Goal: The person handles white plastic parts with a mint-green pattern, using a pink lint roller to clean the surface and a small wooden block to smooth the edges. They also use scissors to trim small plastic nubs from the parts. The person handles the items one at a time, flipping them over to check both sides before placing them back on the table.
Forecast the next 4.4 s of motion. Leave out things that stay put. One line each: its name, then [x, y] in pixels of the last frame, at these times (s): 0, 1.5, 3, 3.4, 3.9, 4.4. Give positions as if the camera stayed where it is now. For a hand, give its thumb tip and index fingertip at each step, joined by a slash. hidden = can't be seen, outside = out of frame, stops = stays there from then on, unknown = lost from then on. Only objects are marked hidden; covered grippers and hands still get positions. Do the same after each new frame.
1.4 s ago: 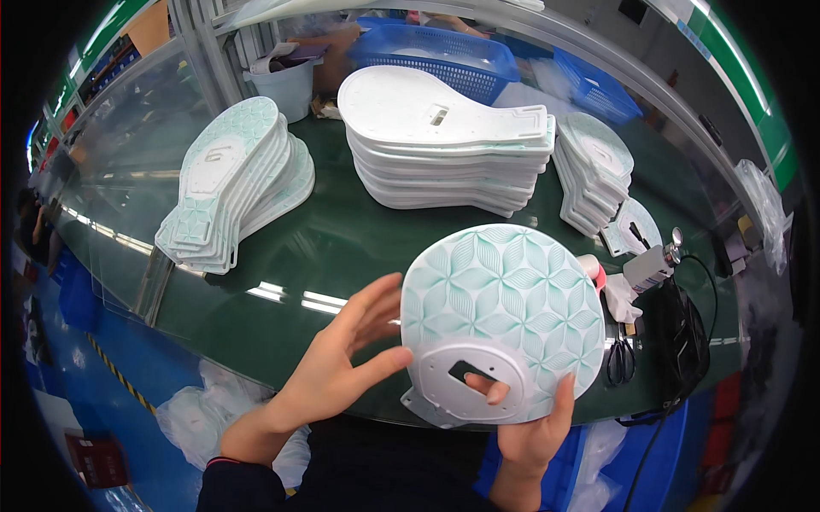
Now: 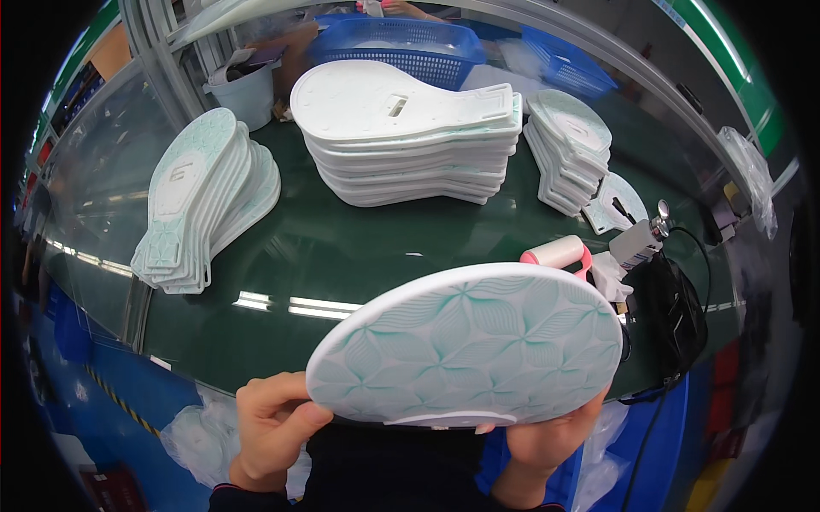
white plastic part with mint-green pattern: [464, 365] [508, 295] [428, 362] [488, 315] [506, 300] [489, 320]
left hand: [325, 408]/[330, 386] [362, 485]/[415, 405] [237, 368]/[356, 293] [363, 414]/[351, 287] [420, 488]/[434, 387] [419, 467]/[448, 436]
right hand: [611, 391]/[588, 334] [686, 250]/[563, 188] [517, 425]/[480, 352] [621, 323]/[547, 269] [651, 258]/[563, 187] [572, 293]/[535, 214]

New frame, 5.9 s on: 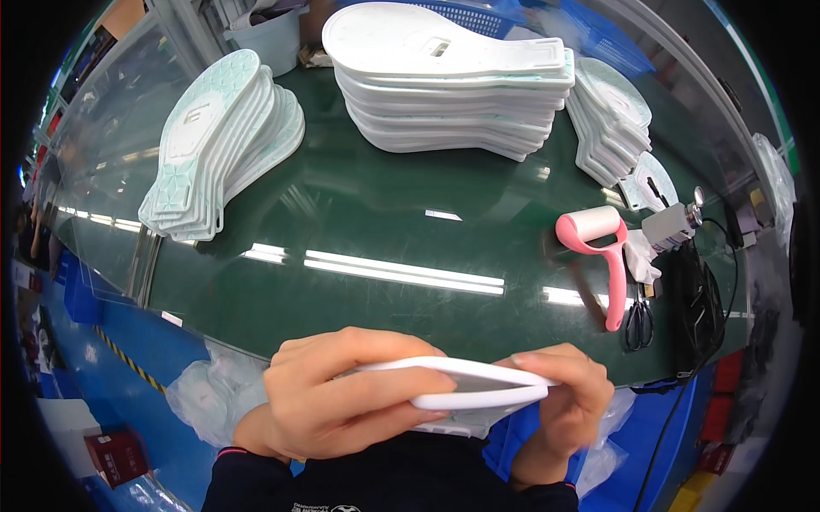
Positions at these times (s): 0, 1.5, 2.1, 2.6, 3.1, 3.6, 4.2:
white plastic part with mint-green pattern: [468, 388] [486, 325] [467, 355] [464, 342] [493, 328] [508, 370] [454, 362]
left hand: [439, 404]/[436, 383] [448, 446]/[382, 267] [423, 408]/[446, 394] [446, 410]/[442, 343] [405, 368]/[395, 338] [410, 395]/[411, 364] [409, 346]/[414, 327]
right hand: [509, 402]/[520, 359] [564, 379]/[599, 353] [509, 354]/[525, 328] [520, 365]/[547, 331] [500, 375]/[542, 298] [527, 410]/[594, 314] [484, 414]/[541, 355]

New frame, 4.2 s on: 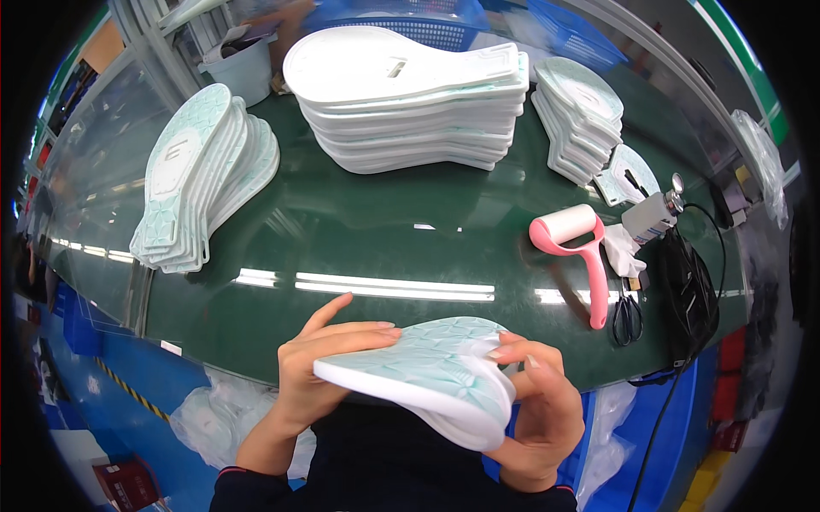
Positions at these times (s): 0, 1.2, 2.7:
white plastic part with mint-green pattern: [429, 374] [433, 328] [393, 67]
left hand: [388, 360]/[391, 342] [367, 302]/[367, 244] [312, 14]/[286, 21]
right hand: [463, 422]/[509, 363] [482, 386]/[445, 303] [491, 109]/[522, 56]

